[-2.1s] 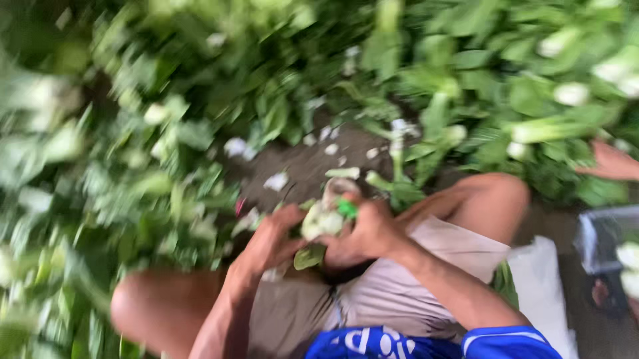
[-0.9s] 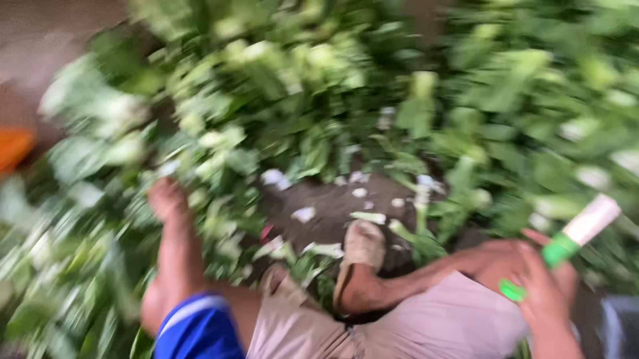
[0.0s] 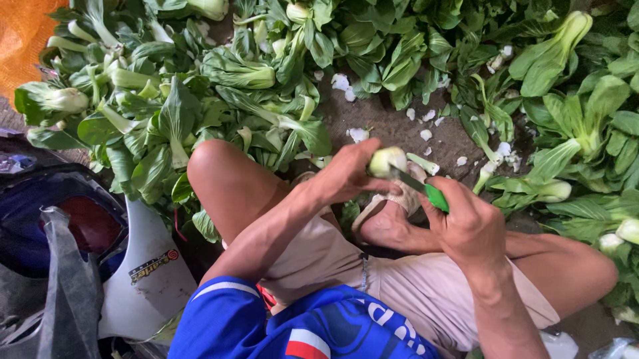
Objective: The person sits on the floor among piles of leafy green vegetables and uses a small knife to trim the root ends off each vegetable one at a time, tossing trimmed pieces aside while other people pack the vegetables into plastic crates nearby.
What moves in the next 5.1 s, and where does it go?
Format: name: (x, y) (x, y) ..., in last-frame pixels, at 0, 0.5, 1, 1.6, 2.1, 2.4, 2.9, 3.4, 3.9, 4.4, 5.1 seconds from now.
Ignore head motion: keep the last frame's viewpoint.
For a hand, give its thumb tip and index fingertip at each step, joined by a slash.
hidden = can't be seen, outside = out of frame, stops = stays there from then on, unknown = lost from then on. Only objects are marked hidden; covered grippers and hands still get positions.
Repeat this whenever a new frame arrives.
green-handled knife: (424, 189) (444, 184) (442, 188) (438, 193) (619, 257) outside (483, 194) (429, 202) (494, 166) (449, 213) (446, 171)
small bok choy head: (386, 164) (403, 184) hidden hidden hidden hidden hidden hidden hidden hidden hidden
bok choy head: (240, 73) (240, 73) (223, 57) (394, 162) (544, 235) outside hidden hidden hidden hidden hidden
large bok choy head: hidden hidden hidden (404, 68) (404, 68) (404, 68) (404, 68) (410, 129) (421, 168) (404, 185) (362, 188)
left hand: (395, 191)/(379, 162) (401, 206)/(395, 174) (260, 65)/(262, 53) (378, 185)/(389, 152) (367, 220)/(373, 212) (375, 203)/(381, 193) (392, 76)/(383, 64) (417, 163)/(415, 153) (358, 226)/(363, 207) (402, 216)/(399, 162) (363, 217)/(354, 177)

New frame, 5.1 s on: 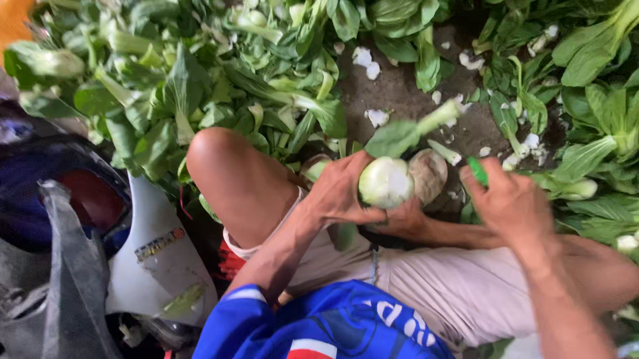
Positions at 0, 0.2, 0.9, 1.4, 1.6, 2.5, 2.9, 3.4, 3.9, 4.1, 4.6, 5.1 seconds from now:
green-handled knife: (476, 170) (467, 188) (492, 191) (514, 194) (472, 191) (456, 200) outside outside outside (628, 317) (620, 315) (591, 293)
large bok choy head: (385, 182) (429, 195) hidden hidden hidden hidden hidden hidden hidden hidden hidden hidden
bok choy head: hidden hidden (368, 9) (449, 124) (450, 168) (430, 203) (616, 274) outside outside outside hidden hidden
left hand: (383, 214)/(377, 170) (415, 220)/(412, 175) outside/(366, 7) (437, 149)/(430, 98) (428, 191)/(424, 147) (403, 224)/(401, 186) (412, 216)/(424, 187) (414, 42)/(455, 21) outside (386, 45)/(389, 8) outside (405, 52)/outside
right hand: (463, 177)/(477, 172) (437, 220)/(457, 182) (615, 272)/(623, 269) (499, 197)/(514, 179) (475, 205)/(489, 187) (425, 240)/(438, 187) outside (627, 314)/outside (609, 308)/(625, 302) (594, 300)/(609, 293) (585, 299)/(601, 292) (560, 282)/(568, 272)

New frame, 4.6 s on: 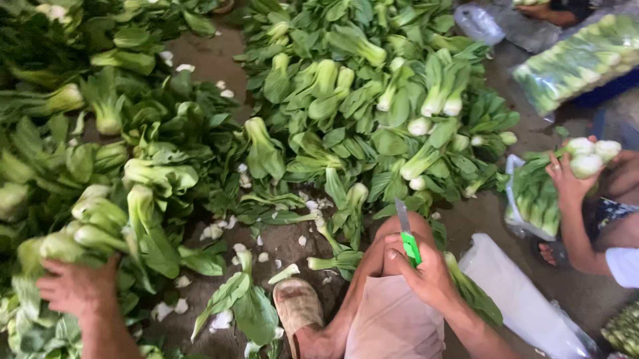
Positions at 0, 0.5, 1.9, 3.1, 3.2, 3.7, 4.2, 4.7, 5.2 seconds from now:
green-handled knife: (408, 239) (389, 247) (303, 285) (306, 281) (301, 289) (389, 218) (296, 282) (306, 271) (432, 157)
bunch of bok choy: (80, 239) (92, 262) hidden hidden hidden hidden hidden hidden hidden
bok choy head: hidden hidden (270, 311) (270, 319) (295, 321) hidden hidden hidden hidden
bok choy head: hidden hidden (182, 293) (182, 293) (182, 293) (176, 284) (245, 297) (238, 338) hidden
left hand: (118, 254)/(43, 258) (159, 275)/(108, 259) (285, 333)/(249, 307) (271, 348)/(261, 330) (292, 343)/(279, 321) (204, 285)/(204, 271) (262, 316)/(238, 286) (256, 340)/(239, 315) (250, 289)/(243, 268)
right hand: (392, 254)/(390, 240) (375, 264)/(371, 253) (290, 322)/(292, 289) (301, 302)/(299, 290) (302, 310)/(297, 295) (375, 213)/(372, 202) (297, 288)/(298, 272) (306, 282)/(304, 270) (411, 162)/(400, 152)

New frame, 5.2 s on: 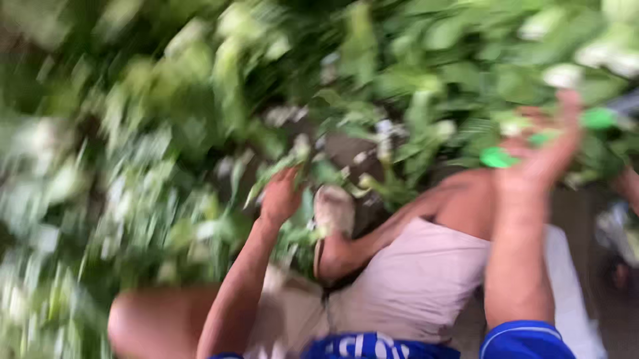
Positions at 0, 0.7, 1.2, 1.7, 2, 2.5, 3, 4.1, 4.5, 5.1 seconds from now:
green-handled knife: (594, 119) (413, 142) (413, 149) (412, 146) (411, 148) (410, 147) (416, 131) (348, 187) (345, 223) (370, 209)
bunch of bok choy: hidden (175, 99) (175, 99) (175, 99) (169, 101) (175, 109) (237, 167) hidden hidden hidden
bok choy head: hidden hidden hidden hidden hidden hidden (293, 136) (319, 210) (315, 219) (339, 240)
large bok choy head: hidden hidden hidden hidden hidden hidden (242, 162) (252, 182) stops
left hand: (303, 187)/(302, 165) (323, 235)/(312, 201) (270, 175)/(245, 146) (195, 125)/(151, 102) (226, 118)/(209, 91) (219, 154)/(216, 123) (281, 187)/(278, 176) (328, 234)/(306, 189) (321, 243)/(313, 212) (323, 235)/(324, 223)
right hand: (558, 115)/(546, 98) (396, 156)/(400, 143) (397, 166)/(402, 151) (396, 162)/(401, 150) (396, 164)/(401, 151) (397, 163)/(400, 152) (398, 143)/(398, 131) (324, 229)/(326, 197) (359, 225)/(350, 206) (353, 242)/(354, 218)

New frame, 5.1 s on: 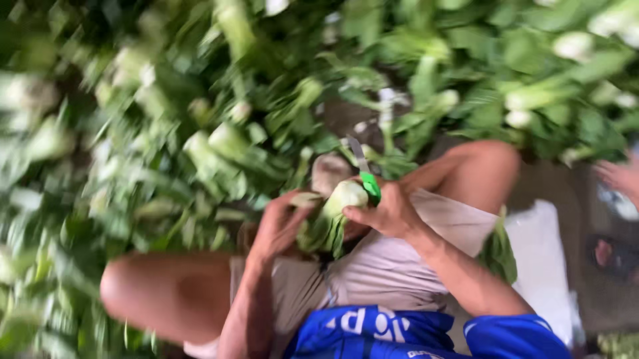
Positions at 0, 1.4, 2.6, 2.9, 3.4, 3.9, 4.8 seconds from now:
green-handled knife: (367, 179) (347, 170) (418, 182) outside (531, 186) (394, 160) (353, 183)
bok choy head: (210, 165) (310, 162) (353, 220) (629, 119) hidden hidden hidden
large bok choy head: (245, 155) (245, 155) (245, 155) (252, 161) (255, 149) (342, 168) (301, 186)
left hand: (319, 206)/(320, 194) (310, 184)/(294, 145) (325, 205)/(328, 187) (268, 160)/(246, 158) (263, 155)/(254, 149) (340, 207)/(319, 152) (314, 209)/(285, 162)
right hand: (350, 213)/(350, 190) (351, 178)/(353, 160) (388, 214)/(392, 185) outside (494, 190)/(500, 175) (349, 202)/(359, 145) (366, 189)/(360, 170)

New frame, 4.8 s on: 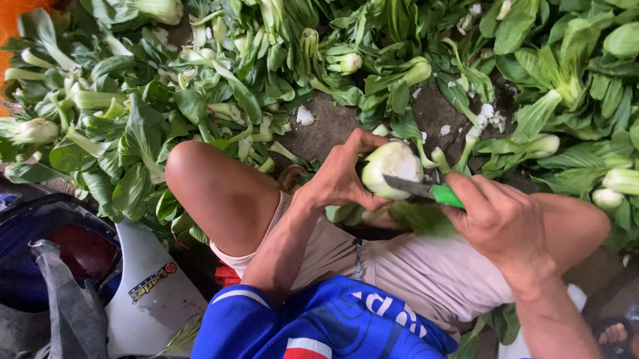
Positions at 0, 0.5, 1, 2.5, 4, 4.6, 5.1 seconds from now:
green-handled knife: (435, 192) (436, 210) (501, 189) (468, 204) (610, 251) (557, 206) (506, 207)
large bok choy head: (392, 172) (400, 189) (438, 199) hidden hidden hidden hidden
bok choy head: (344, 64) (344, 64) (344, 64) (415, 184) (574, 159) outside outside
loose bok choy leaf: hidden (372, 131) (372, 131) (372, 131) (362, 131) (244, 138) hidden
left hand: (384, 198)/(380, 140) (386, 216)/(396, 164) (423, 211)/(432, 172) (401, 210)/(412, 157) (375, 168)/(372, 156) (290, 133)/(285, 124) (354, 131)/(358, 114)
right hand: (445, 204)/(452, 184) (462, 214)/(461, 198) (463, 213)/(474, 183) (423, 210)/(451, 179) (591, 220)/(601, 226) (523, 195)/(537, 183) (474, 201)/(474, 190)

